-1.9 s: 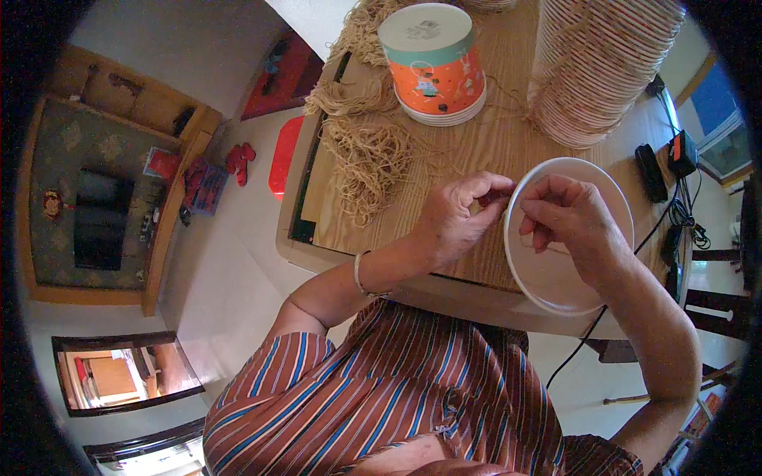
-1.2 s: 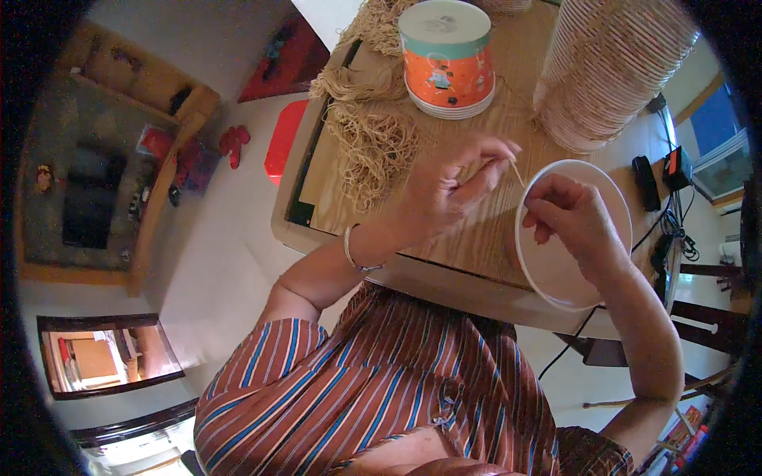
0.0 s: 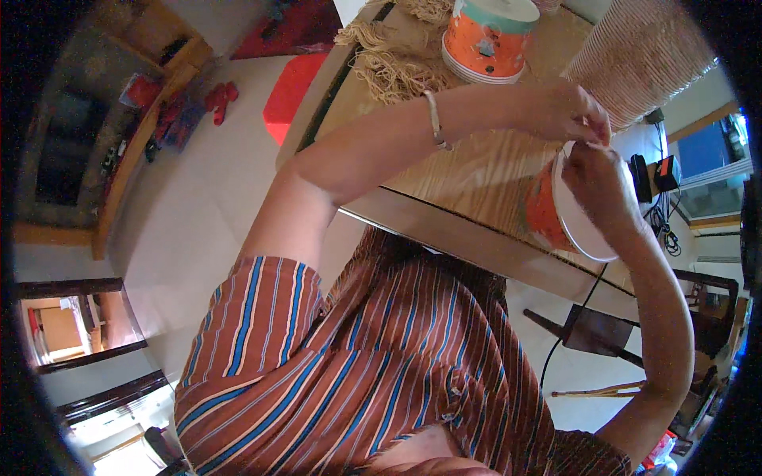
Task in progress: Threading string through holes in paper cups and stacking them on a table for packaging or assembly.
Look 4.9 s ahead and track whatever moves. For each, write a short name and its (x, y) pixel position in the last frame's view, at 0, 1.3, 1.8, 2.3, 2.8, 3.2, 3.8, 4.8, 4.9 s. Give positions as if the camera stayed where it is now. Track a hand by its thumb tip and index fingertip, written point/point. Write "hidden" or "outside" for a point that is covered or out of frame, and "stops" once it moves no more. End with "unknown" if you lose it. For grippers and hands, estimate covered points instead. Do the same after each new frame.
orange paper cup with teal band: (576, 205) (589, 207) (591, 208) (588, 207) (588, 206) (588, 206) (591, 199) stops
left hand: (598, 150)/(599, 147) (565, 186)/(569, 182) (559, 175)/(562, 172) (566, 156)/(562, 149) (566, 161)/(568, 155) (564, 167)/(564, 162) (568, 170)/(565, 162) (562, 156)/(564, 161) (559, 156)/(563, 161)

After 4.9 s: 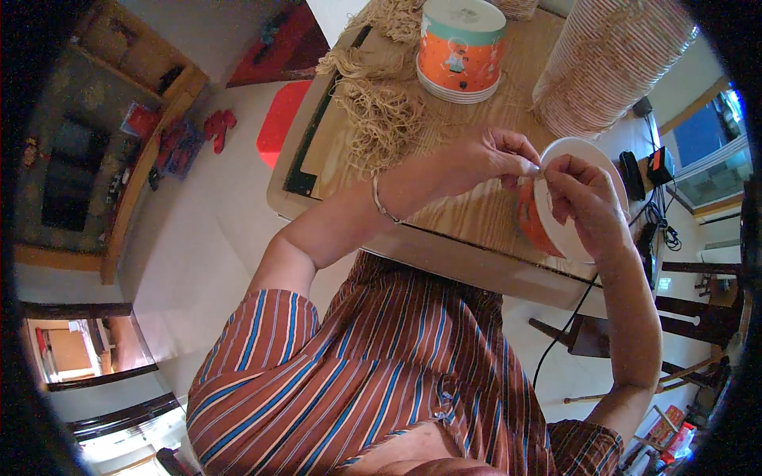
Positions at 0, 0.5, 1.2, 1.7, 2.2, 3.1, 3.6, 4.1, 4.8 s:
piece of tan string: (541, 173) (543, 170) (540, 170) (545, 165) (549, 171) (547, 175) (546, 169) (553, 170) (560, 183)
left hand: (533, 165)/(539, 169) (541, 171)/(539, 171) (528, 160)/(535, 166) (535, 161)/(542, 163) (545, 172)/(541, 169) (536, 171)/(542, 179) (537, 162)/(545, 168) (547, 166)/(550, 169) (550, 188)/(551, 184)
right hand: (552, 175)/(549, 179) (557, 174)/(556, 166) (548, 172)/(550, 173) (556, 178)/(556, 170) (556, 183)/(560, 177) (549, 191)/(549, 186) (555, 177)/(553, 168) (564, 166)/(560, 179) (578, 160)/(569, 174)

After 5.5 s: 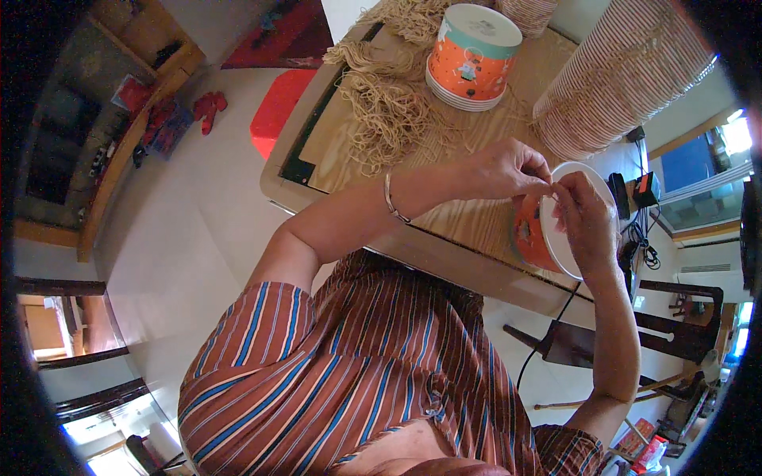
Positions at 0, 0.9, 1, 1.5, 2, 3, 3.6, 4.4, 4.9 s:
piece of tan string: (554, 189) (554, 197) (553, 198) (551, 196) (553, 191) (566, 193) (583, 178) (531, 192) hidden
left hand: (551, 193)/(547, 194) (539, 197)/(540, 192) (537, 198)/(539, 192) (531, 200)/(535, 191) (546, 201)/(547, 195) (544, 207)/(541, 200) (542, 183)/(535, 183) (539, 202)/(528, 183) (544, 190)/(537, 188)
right hand: (559, 189)/(557, 190) (566, 191)/(568, 201) (567, 193)/(569, 203) (566, 190)/(567, 202) (559, 189)/(562, 200) (586, 177)/(592, 167) (614, 179)/(610, 185) (598, 252)/(617, 256) (608, 263)/(602, 273)

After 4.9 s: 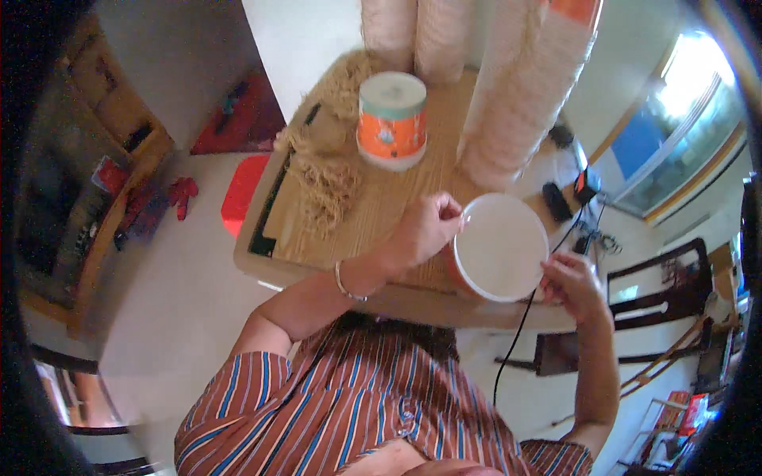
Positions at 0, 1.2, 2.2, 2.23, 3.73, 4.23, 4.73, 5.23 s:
orange paper cup with teal band: (498, 248) hidden outside outside outside stops
right hand: (546, 262)/(545, 273) outside outside (597, 1)/outside (576, 21)/(577, 12) (584, 13)/(572, 9) (577, 20)/(567, 15) (620, 80)/(613, 67)

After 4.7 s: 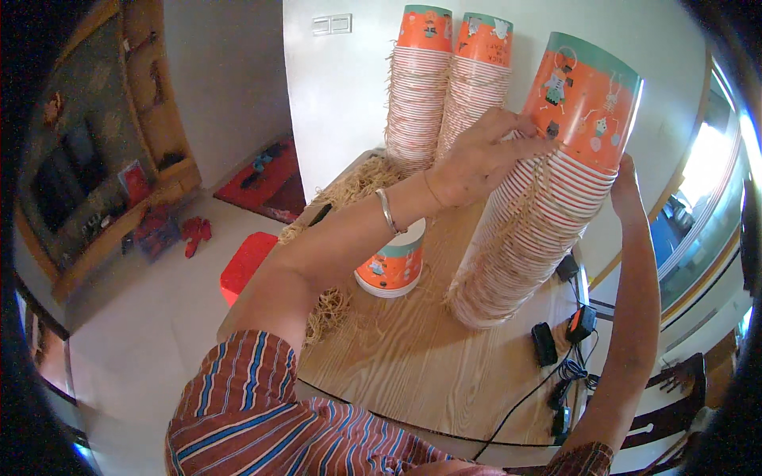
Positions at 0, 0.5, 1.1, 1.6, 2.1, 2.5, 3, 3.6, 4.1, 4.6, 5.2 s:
orange paper cup with teal band: (585, 100) (536, 153) stops
orange paper cup with teal band: (391, 256) (391, 256) (392, 238) (385, 234) (389, 224) (378, 179) (385, 272) (476, 347) (467, 346) (437, 354) (437, 354)
short stack of orange paper cups: (388, 292) (388, 292) (388, 292) (391, 280) (390, 275) (391, 245) (393, 249) stops
left hand: (513, 153)/(545, 148) (419, 207)/(416, 174) (412, 230)/(402, 183) (396, 217)/(399, 183) (398, 201)/(402, 162) (392, 136)/(375, 102) (344, 237)/(362, 227) (316, 306)/(329, 300) (290, 323)/(292, 317) (317, 315)/(320, 307) (319, 309)/(318, 302)
right hand: (603, 151)/(593, 144) (635, 223)/(631, 207) (418, 304)/(414, 304) (411, 278)/(409, 270) (404, 274)/(407, 265) (399, 281)/(398, 279) (428, 306)/(434, 287) (503, 307)/(509, 288) (487, 312)/(491, 300) (410, 369)/(406, 363) (347, 398)/(344, 389)

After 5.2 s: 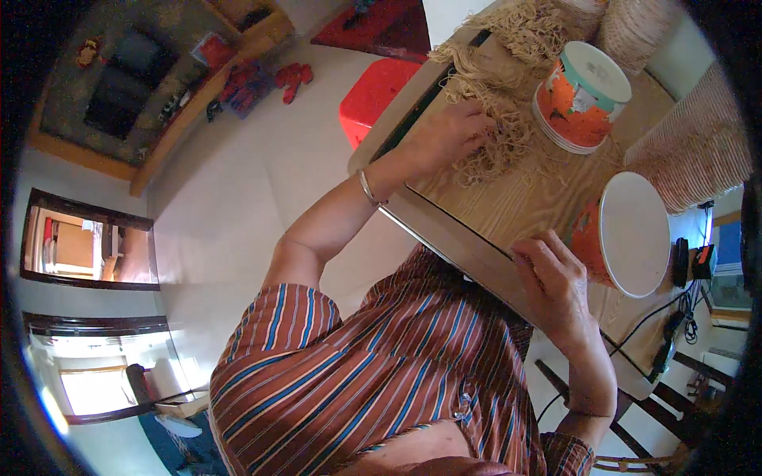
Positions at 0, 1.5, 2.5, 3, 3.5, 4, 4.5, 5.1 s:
piece of tan string: hidden (479, 84) (641, 159) (676, 163) (658, 192) (669, 210) (621, 263) (619, 261)
left hand: (484, 139)/(485, 131) (457, 17)/(456, 24) (589, 150)/(596, 141) (585, 148)/(586, 140) (656, 176)/(657, 169) (669, 205)/(644, 207) (650, 197)/(631, 193) (642, 175)/(644, 163)
right hand: (524, 264)/(525, 252) (498, 160)/(502, 156) (701, 164)/(685, 145) (743, 208)/(734, 185) (668, 222)/(658, 212) (664, 226)/(655, 214) (654, 220)/(655, 190) (651, 228)/(643, 230)

